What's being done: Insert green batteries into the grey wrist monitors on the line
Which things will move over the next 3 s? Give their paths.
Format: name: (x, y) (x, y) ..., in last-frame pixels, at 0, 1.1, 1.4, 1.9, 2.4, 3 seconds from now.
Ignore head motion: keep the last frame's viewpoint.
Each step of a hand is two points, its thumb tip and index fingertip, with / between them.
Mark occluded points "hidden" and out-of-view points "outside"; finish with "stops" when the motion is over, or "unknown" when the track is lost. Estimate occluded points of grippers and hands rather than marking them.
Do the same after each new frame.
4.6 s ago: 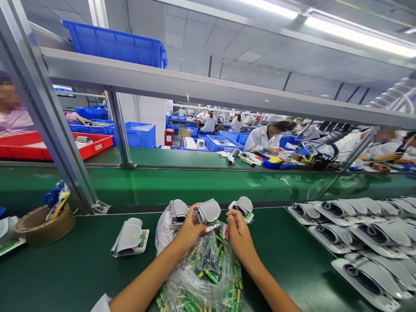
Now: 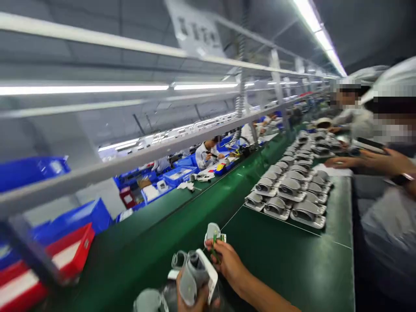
grey wrist monitor: (196, 276) (203, 275) (202, 278) (202, 285) (203, 281) (205, 273)
green battery: (214, 241) (215, 277) (216, 280) hidden hidden hidden
left hand: (204, 278)/(187, 265) (202, 290)/(189, 279) (202, 292)/(189, 281) (208, 299)/(188, 285) (205, 297)/(189, 278) (197, 309)/(187, 275)
right hand: (209, 244)/(207, 244) (206, 287)/(214, 283) (208, 286)/(210, 289) (211, 295)/(216, 309) (212, 295)/(207, 294) (206, 291)/(213, 278)

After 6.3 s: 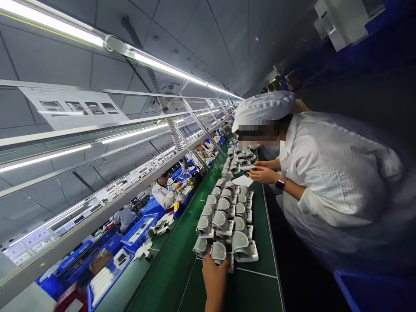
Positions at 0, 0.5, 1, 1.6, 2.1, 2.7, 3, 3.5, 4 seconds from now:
grey wrist monitor: (220, 254) outside hidden hidden hidden hidden hidden hidden hidden

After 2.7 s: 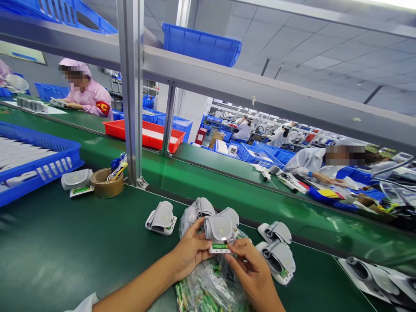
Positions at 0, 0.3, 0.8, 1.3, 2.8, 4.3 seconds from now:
grey wrist monitor: (220, 231) (221, 236) (225, 238) (229, 244) (223, 237) (223, 236)
left hand: (216, 245)/(206, 219) (213, 248)/(208, 220) (222, 252)/(213, 220) (235, 261)/(220, 230) (225, 255)/(210, 223) (230, 258)/(215, 223)
right hand: (229, 254)/(227, 253) (229, 259)/(225, 260) (245, 257)/(249, 256) (236, 262)/(233, 269) (235, 250)/(233, 249) (229, 246)/(228, 245)

